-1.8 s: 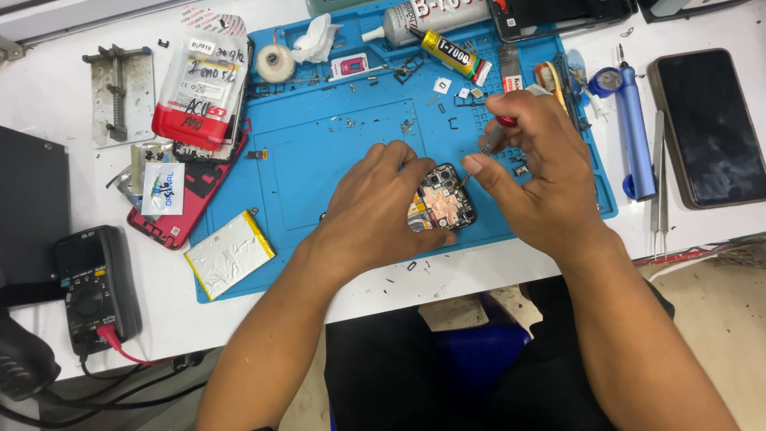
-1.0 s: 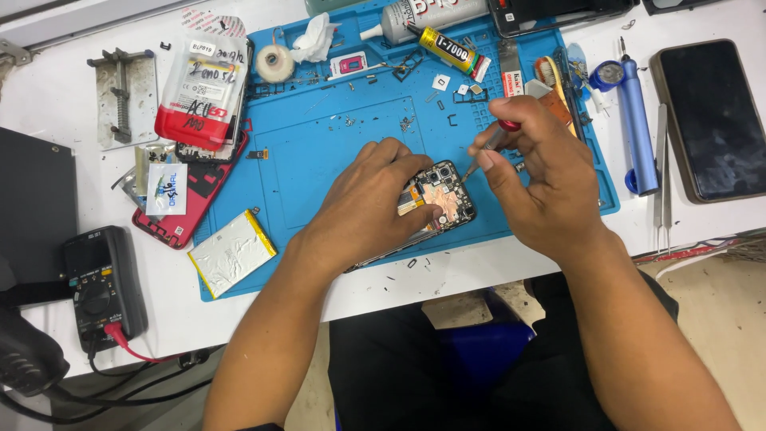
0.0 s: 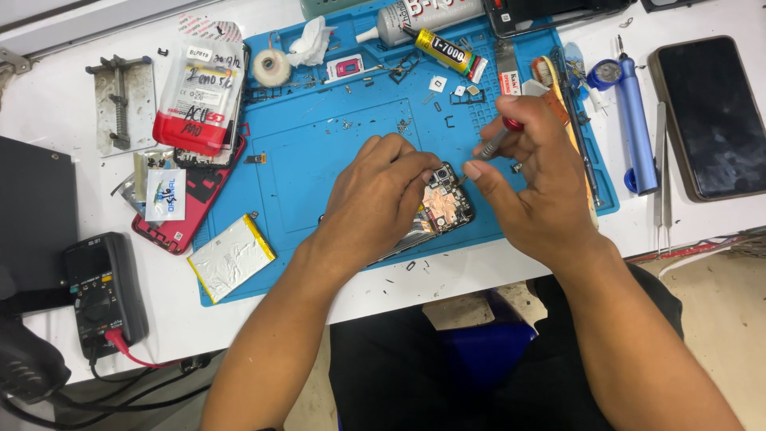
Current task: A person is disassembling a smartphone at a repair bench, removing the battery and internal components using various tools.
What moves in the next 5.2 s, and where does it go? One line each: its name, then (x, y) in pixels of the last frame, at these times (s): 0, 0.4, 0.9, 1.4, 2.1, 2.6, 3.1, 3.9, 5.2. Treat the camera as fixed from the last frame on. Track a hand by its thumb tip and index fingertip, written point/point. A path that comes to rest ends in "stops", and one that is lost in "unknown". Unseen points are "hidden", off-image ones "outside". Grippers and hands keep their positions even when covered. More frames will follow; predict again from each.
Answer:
silver precision screwdriver with red cap: (491, 146) (493, 147) (495, 147) (496, 150) (498, 153) (503, 151) (513, 151) (545, 146) (543, 147)
left hand: (427, 174)/(438, 162) (431, 174)/(438, 159) (436, 181)/(439, 173) (436, 180)/(442, 169) (434, 171)/(446, 158) (446, 184)/(455, 173) (429, 177)/(430, 175) (285, 131)/(286, 124) (421, 192)/(402, 181)
right hand: (472, 167)/(499, 110) (481, 160)/(507, 102) (475, 165)/(510, 102) (482, 169)/(510, 108) (481, 168)/(517, 108) (494, 163)/(537, 103) (503, 162)/(555, 102) (534, 151)/(608, 89) (530, 158)/(607, 90)

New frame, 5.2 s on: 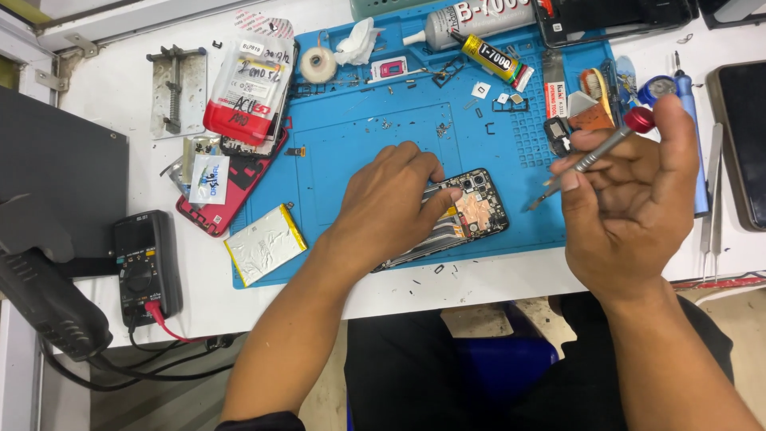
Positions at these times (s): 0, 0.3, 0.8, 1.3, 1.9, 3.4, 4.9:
opened smartphone frame: (431, 220) (432, 220) (433, 221) (438, 220) (477, 188) (473, 223) (450, 238)
phone motherboard with copper foil and cameras: (478, 205) (478, 204) (479, 203) (484, 211) (520, 160) (496, 176) (480, 187)
silver precision screwdriver with red cap: (589, 159) (582, 161) (554, 185) (552, 209) hidden hidden (524, 225)
left hand: (455, 196)/(437, 184) (449, 189)/(438, 183) (455, 209)/(437, 185) (448, 265)/(434, 195) (503, 231)/(458, 156) (507, 207)/(515, 200) (485, 225)/(471, 200)
right hand: (573, 169)/(664, 106) (568, 170)/(650, 107) (547, 188)/(550, 161) (552, 214)/(538, 191) (548, 197)/(549, 149) (540, 202)/(543, 197) (503, 208)/(502, 187)

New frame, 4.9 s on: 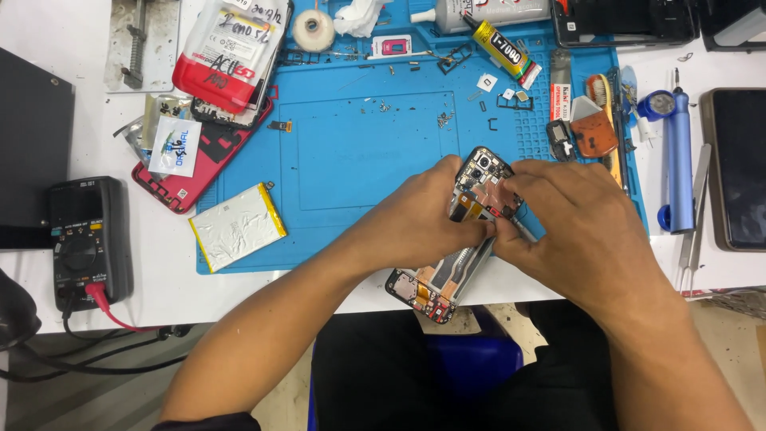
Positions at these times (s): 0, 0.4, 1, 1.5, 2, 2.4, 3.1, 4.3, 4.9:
left hand: (489, 227)/(473, 198) (492, 227)/(476, 198) (494, 222)/(471, 199) (490, 223)/(470, 199) (491, 222)/(464, 202) (492, 222)/(462, 203) (495, 222)/(475, 201) (481, 202)/(485, 205) (483, 199)/(485, 205)
right hand: (505, 210)/(507, 187) (501, 210)/(507, 188) (510, 210)/(528, 174) (508, 213)/(534, 173) (511, 213)/(539, 180) (512, 211)/(541, 181) (510, 215)/(547, 189) (514, 216)/(554, 197) (516, 219)/(555, 202)

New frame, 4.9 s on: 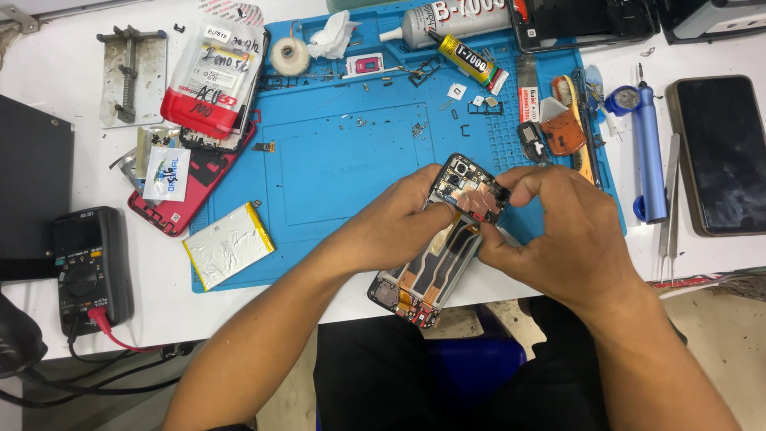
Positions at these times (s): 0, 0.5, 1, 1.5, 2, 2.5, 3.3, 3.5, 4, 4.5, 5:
opened smartphone frame: (436, 242) (435, 240) (430, 241) (430, 250) (428, 258) (427, 259) (428, 257) (428, 257) (429, 257) (433, 254) (437, 253)
phone motherboard with copper foil and cameras: (470, 190) (475, 190) (490, 178) (609, 121) (538, 117) (498, 97) stops
left hand: (455, 203)/(458, 208) (453, 201)/(454, 208) (452, 203)/(450, 213) (457, 209)/(457, 225) (456, 220)/(446, 235) (454, 221)/(437, 232) (452, 218)/(444, 233) (452, 220)/(446, 232) (453, 218)/(455, 233) (457, 218)/(461, 231) (465, 216)/(478, 226)
right hand: (491, 220)/(523, 201) (493, 219)/(527, 201) (507, 215)/(549, 186) (616, 169)/(678, 139) (555, 149)/(591, 117) (519, 124)/(539, 91) (514, 121)/(532, 86) (512, 122)/(529, 87) (511, 124)/(530, 85) (537, 113)/(562, 94) (542, 206)/(525, 186)

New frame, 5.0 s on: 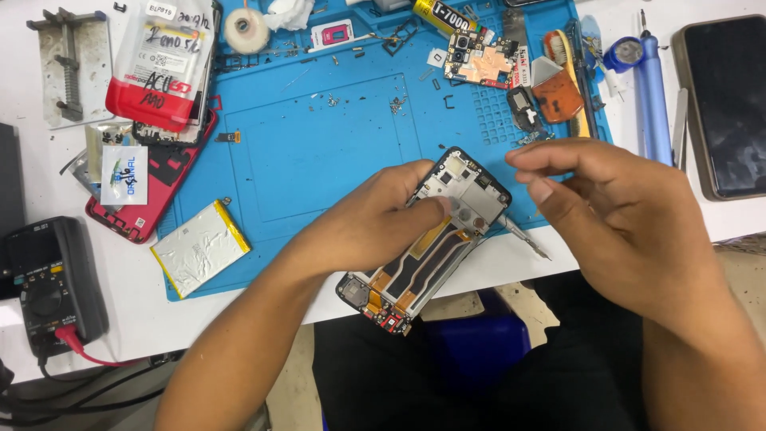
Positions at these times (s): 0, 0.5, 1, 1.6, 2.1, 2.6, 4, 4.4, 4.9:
opened smartphone frame: (424, 242) (428, 242) (442, 234) (442, 235) (443, 243) (420, 202) (400, 176) (396, 173) (394, 165)
silver precision screwdriver with red cap: (507, 224) (507, 224) (507, 224) (507, 224) (507, 224) (507, 224) (622, 168) (618, 176) (618, 176)
long metal tweezers: (680, 138) (680, 138) (680, 138) (680, 138) (680, 138) (680, 138) (680, 138) (680, 138) (711, 200)
left hand: (452, 198)/(467, 208) (457, 226)/(474, 205) (457, 216)/(472, 208) (456, 211)/(485, 202) (456, 216)/(474, 208) (442, 201)/(445, 168) (422, 170)/(421, 135) (417, 165)/(419, 131) (414, 160)/(414, 125)
right hand: (535, 183)/(516, 161) (514, 208)/(500, 179) (531, 166)/(513, 154) (524, 212)/(528, 142) (515, 207)/(525, 152) (559, 163)/(560, 141) (629, 204)/(638, 192) (700, 194)/(704, 187) (690, 229)/(698, 207)

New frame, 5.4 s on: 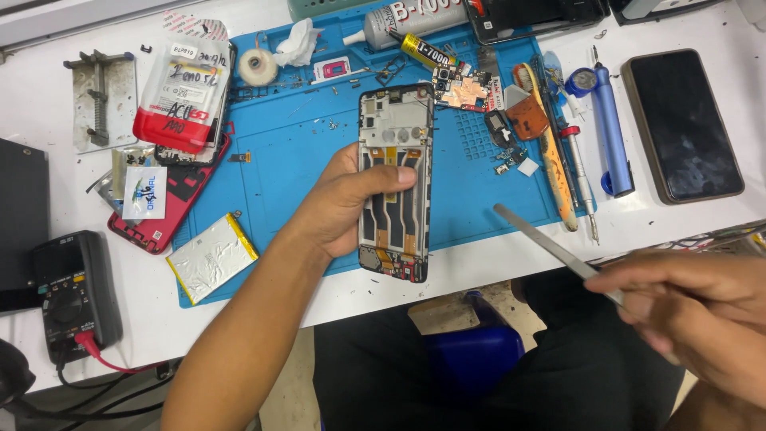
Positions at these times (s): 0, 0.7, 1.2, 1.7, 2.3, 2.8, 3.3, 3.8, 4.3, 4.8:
opened smartphone frame: (395, 183) (416, 200) (418, 197) (422, 201) (422, 207) stops
long metal tweezers: (583, 269) (507, 163) (473, 266) (479, 273) (494, 282) (495, 269) (495, 268) (483, 266) (477, 264) (488, 267)
left hand: (414, 178)/(413, 150) (431, 198)/(435, 165) (436, 193)/(440, 164) (439, 199)/(444, 168) (442, 209)/(443, 180) (446, 207)/(444, 177) (446, 205)/(444, 176) (446, 201)/(444, 171) stops
right hand: (637, 296)/(596, 278) (531, 179)/(522, 170) (480, 233)/(467, 216) (470, 238)/(462, 221) (465, 244)/(458, 232) (467, 243)/(461, 226) (467, 241)/(461, 225) (470, 238)/(463, 220) (470, 237)/(465, 220) (474, 232)/(466, 214)

